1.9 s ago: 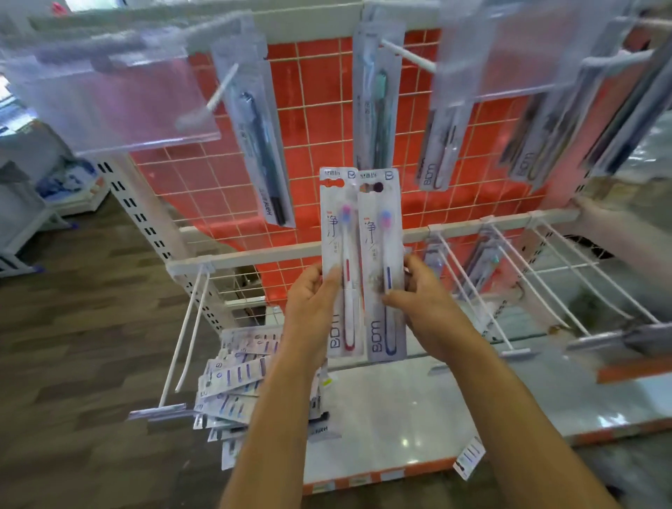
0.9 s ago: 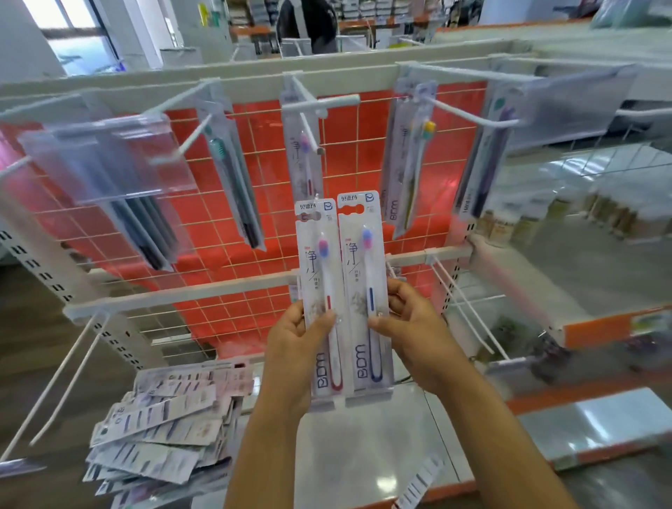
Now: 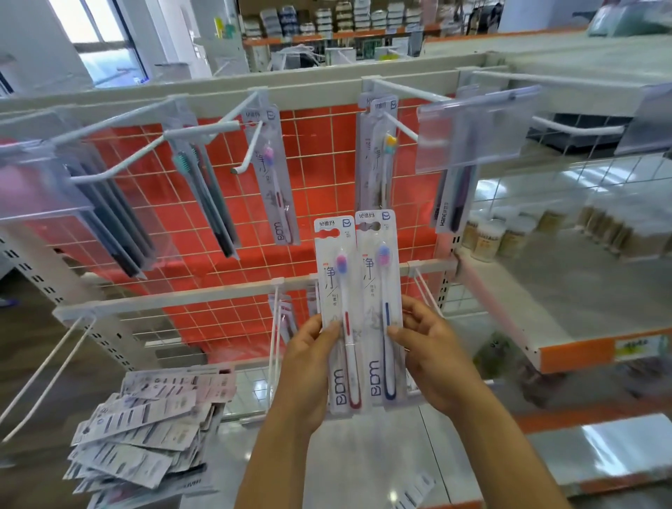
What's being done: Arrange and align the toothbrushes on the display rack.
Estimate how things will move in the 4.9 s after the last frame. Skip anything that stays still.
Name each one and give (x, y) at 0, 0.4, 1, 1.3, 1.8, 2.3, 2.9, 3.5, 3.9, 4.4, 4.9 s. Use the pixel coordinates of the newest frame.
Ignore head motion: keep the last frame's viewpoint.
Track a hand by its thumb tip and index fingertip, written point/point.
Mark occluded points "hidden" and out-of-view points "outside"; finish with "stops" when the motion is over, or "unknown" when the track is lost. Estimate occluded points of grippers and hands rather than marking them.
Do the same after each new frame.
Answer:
red-and-white toothbrush pack: (340, 315) (328, 301) (264, 267) (265, 250) (270, 247) (271, 250) (276, 185) (284, 183) stops
blue-and-white toothbrush pack: (380, 307) (379, 299) (341, 285) (345, 288) (351, 290) (343, 288) (374, 290) (386, 303) (375, 315) (308, 353) (231, 440)
left hand: (338, 321)/(349, 307) (330, 303)/(337, 288) (255, 292)/(267, 269) (257, 278)/(268, 258) (264, 277)/(277, 257) (262, 266)/(273, 254) (275, 190)/(286, 198) (289, 283)/(289, 281) (332, 290)/(358, 296) (301, 349)/(310, 336) (223, 442)/(230, 427)
right hand: (385, 326)/(379, 299) (377, 315)/(376, 292) (343, 312)/(338, 285) (345, 314)/(341, 287) (351, 315)/(348, 290) (345, 311)/(341, 286) (372, 311)/(371, 290) (385, 320)/(384, 300) (383, 337)/(376, 307) (318, 367)/(302, 347) (242, 455)/(235, 436)

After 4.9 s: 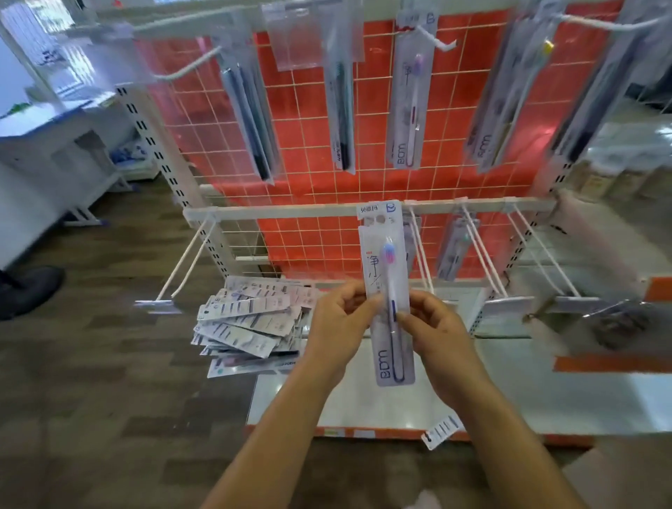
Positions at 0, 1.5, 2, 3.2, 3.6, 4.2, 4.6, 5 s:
blue-and-white toothbrush pack: (386, 294) (422, 364) (419, 336) (412, 272) (410, 262) (406, 248) stops
left hand: (379, 295)/(389, 282) (412, 367)/(423, 358) (413, 343)/(420, 334) (402, 296)/(400, 289) unknown
right hand: (395, 306)/(388, 293) (430, 368)/(419, 363) (428, 341)/(418, 334) (419, 281)/(420, 288) unknown

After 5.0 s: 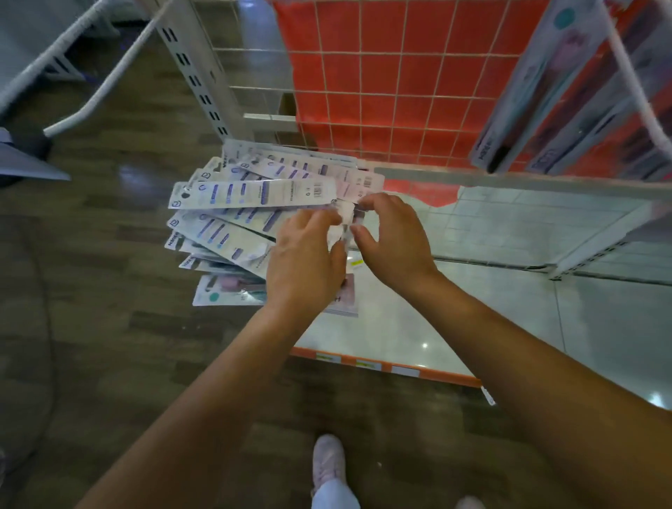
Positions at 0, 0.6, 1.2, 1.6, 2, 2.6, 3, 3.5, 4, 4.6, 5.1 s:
red-and-white toothbrush pack: (253, 193) (238, 194) (244, 169) (351, 124) (467, 82) hidden hidden hidden hidden hidden hidden
green-and-white toothbrush pack with yellow bristles: (226, 241) (258, 251) (265, 252) (296, 192) (317, 169) (310, 153) (311, 149) (426, 200) (538, 119) outside hidden
left hand: (338, 236)/(335, 210) (237, 262)/(246, 235) (250, 264)/(253, 244) (264, 210)/(264, 192) (303, 118)/(297, 108) (256, 63)/(264, 68) (300, 108)/(313, 77) (438, 184)/(353, 175) outside unknown
right hand: (353, 222)/(357, 203) (268, 214)/(266, 166) (268, 200)/(276, 172) (360, 169)/(340, 153) (459, 142)/(421, 129) (599, 156)/(601, 72) outside unknown

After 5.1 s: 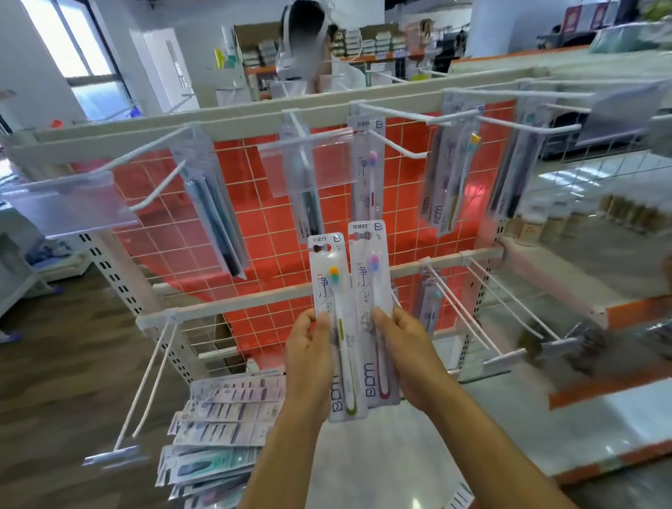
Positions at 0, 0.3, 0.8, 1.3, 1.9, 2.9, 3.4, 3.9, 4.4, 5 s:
red-and-white toothbrush pack: (374, 313) (378, 300) (405, 261) (421, 238) (421, 227) (375, 187) (375, 179) stops
green-and-white toothbrush pack with yellow bristles: (337, 327) (338, 314) (354, 281) (358, 277) (358, 265) (352, 253) (357, 254) (402, 252) (473, 239) (556, 219)
left hand: (326, 310)/(340, 314) (327, 297)/(341, 300) (340, 267)/(359, 271) (345, 262)/(363, 264) (345, 251)/(360, 253) (343, 241)/(355, 247) (347, 244)/(359, 249) (394, 240)/(404, 240) (456, 242)/(472, 239) (475, 259)/(475, 253)
right hand: (372, 306)/(359, 306) (384, 286)/(366, 292) (420, 256)/(401, 281) (434, 237)/(414, 271) (434, 239)/(414, 261) (384, 186)/(374, 208) (397, 205)/(392, 213) (405, 230)/(387, 236) (476, 222)/(465, 227) (562, 208)/(548, 206)

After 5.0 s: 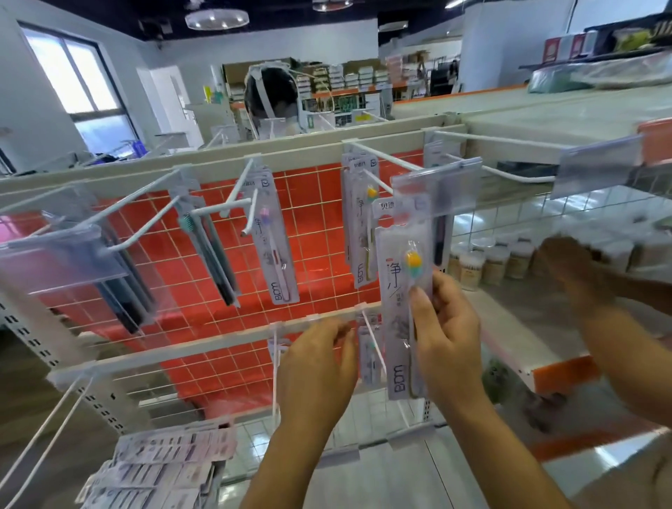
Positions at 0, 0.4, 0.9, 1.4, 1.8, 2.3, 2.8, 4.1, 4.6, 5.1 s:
green-and-white toothbrush pack with yellow bristles: (406, 297) (414, 275) (388, 255) (368, 221) stops
left hand: (351, 328)/(355, 320) (353, 329)/(354, 319) (351, 326)/(353, 320) (342, 322)/(344, 319) (372, 280)/(350, 251) (383, 277)/(361, 257) (351, 334)/(338, 315) outside outside outside
right hand: (408, 285)/(398, 281) (417, 261)/(407, 262) (392, 240)/(385, 254) (374, 217)/(371, 240) (372, 216)/(368, 245) (374, 237)/(364, 269) (364, 326)/(365, 347) outside/(182, 485) outside/(181, 486) outside/(182, 489)

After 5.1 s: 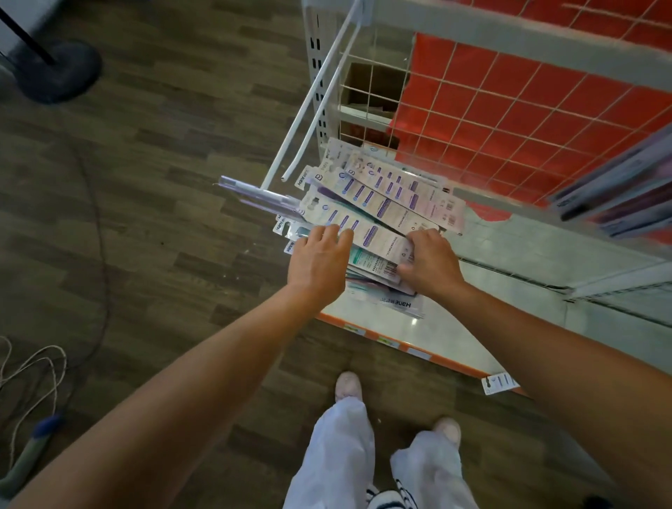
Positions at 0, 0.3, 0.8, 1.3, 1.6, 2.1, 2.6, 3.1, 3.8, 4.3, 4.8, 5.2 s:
green-and-white toothbrush pack with yellow bristles: (355, 227) (355, 230) (323, 241) (316, 252) (317, 256) (323, 253) (371, 223) (408, 234) (587, 292) outside outside outside
teal-and-black toothbrush twin pack: (362, 258) (362, 258) (362, 258) (354, 251) (352, 250) (353, 241) (405, 204) (511, 149) outside hidden hidden hidden
left hand: (334, 257)/(346, 226) (349, 249)/(363, 205) (326, 247)/(319, 230) (324, 261)/(314, 247) (328, 263)/(315, 256) (328, 264)/(316, 254) (377, 234)/(369, 226) (437, 243)/(426, 217) outside outside outside outside
right hand: (402, 260)/(408, 238) (406, 262)/(411, 237) (387, 265)/(399, 222) (373, 266)/(380, 235) (373, 262)/(376, 240) (401, 238)/(393, 230) (441, 248)/(424, 247) (504, 237)/(491, 226) outside outside outside unknown

